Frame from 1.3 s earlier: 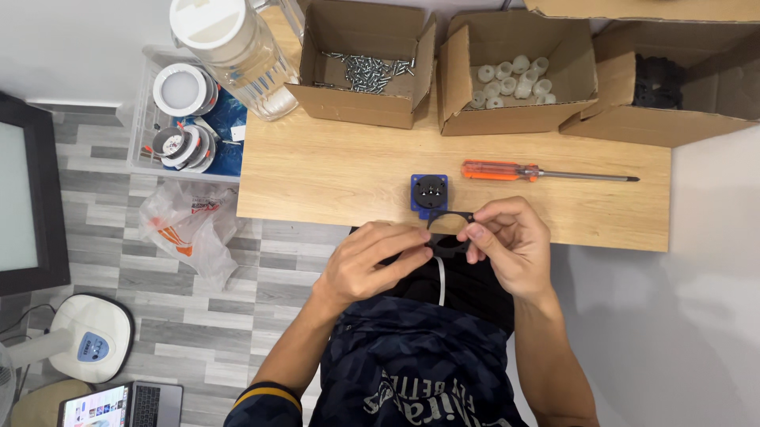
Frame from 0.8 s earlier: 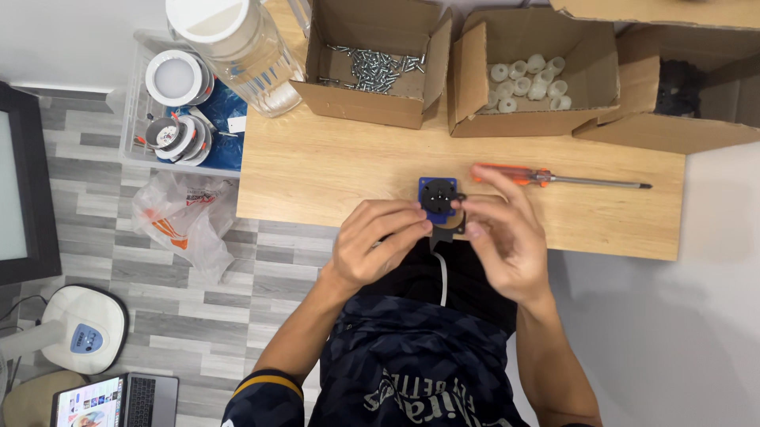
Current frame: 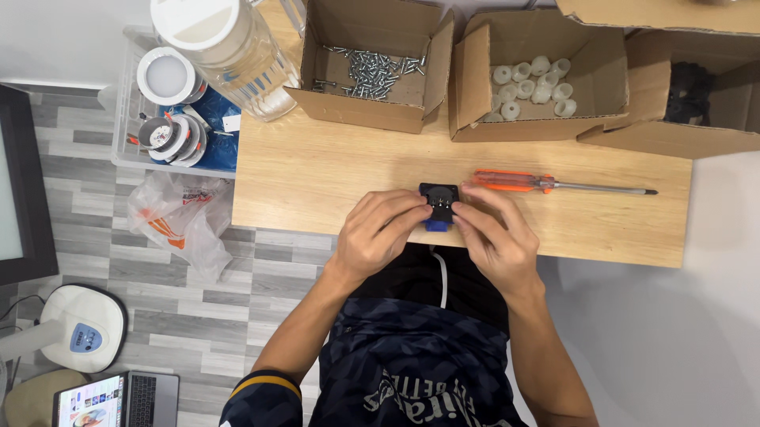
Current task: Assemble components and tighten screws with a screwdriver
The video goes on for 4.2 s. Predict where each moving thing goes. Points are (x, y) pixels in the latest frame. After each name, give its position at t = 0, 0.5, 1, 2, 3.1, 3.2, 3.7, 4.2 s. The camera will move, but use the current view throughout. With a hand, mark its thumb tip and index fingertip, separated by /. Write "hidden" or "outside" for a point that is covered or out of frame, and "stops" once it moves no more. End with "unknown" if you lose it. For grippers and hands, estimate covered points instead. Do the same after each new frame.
black ring gasket: (439, 202) (440, 201) (442, 207) (448, 211) (460, 216) (461, 217) (465, 220) (468, 222)
blue and black socket: (438, 205) (439, 205) (441, 210) (449, 211) (458, 217) (459, 219) (465, 223) (467, 225)
left hand: (426, 206)/(433, 206) (425, 209)/(432, 206) (428, 214)/(432, 213) (434, 220)/(442, 216) (455, 238)/(456, 208) (454, 237)/(458, 211) (447, 227)/(459, 219) (457, 232)/(460, 212)
right hand: (457, 210)/(454, 204) (452, 211)/(451, 206) (451, 220)/(450, 221) (468, 221)/(457, 227) (478, 215)/(477, 205) (475, 216)/(477, 206) (479, 215)/(481, 208) (480, 217)/(482, 210)

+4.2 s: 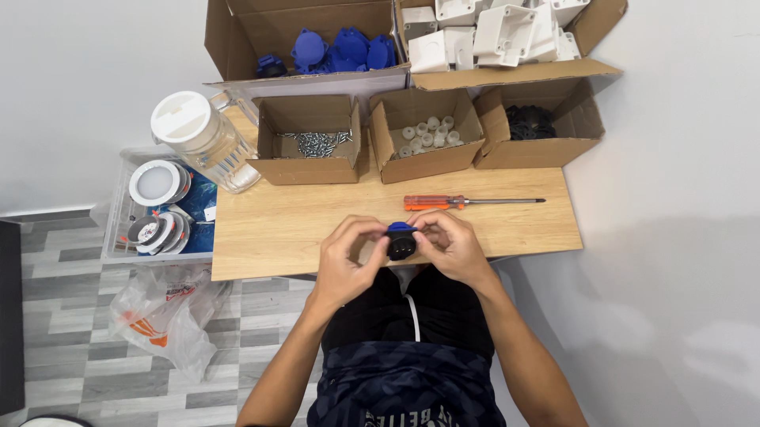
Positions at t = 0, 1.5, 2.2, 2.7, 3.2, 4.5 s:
black ring gasket: (401, 237) (346, 225) (337, 238) hidden hidden hidden
blue and black socket: (401, 240) (349, 225) (337, 238) (386, 244) stops
white square socket housing: (503, 34) (419, 191) (392, 244) stops
left hand: (390, 243)/(388, 226) (365, 247)/(342, 208) (353, 268)/(324, 220) (391, 269)/(383, 232) (391, 269)/(389, 233) (393, 267)/(390, 235)
right hand: (414, 235)/(415, 230) (422, 218)/(428, 140) (387, 269)/(398, 216) stops

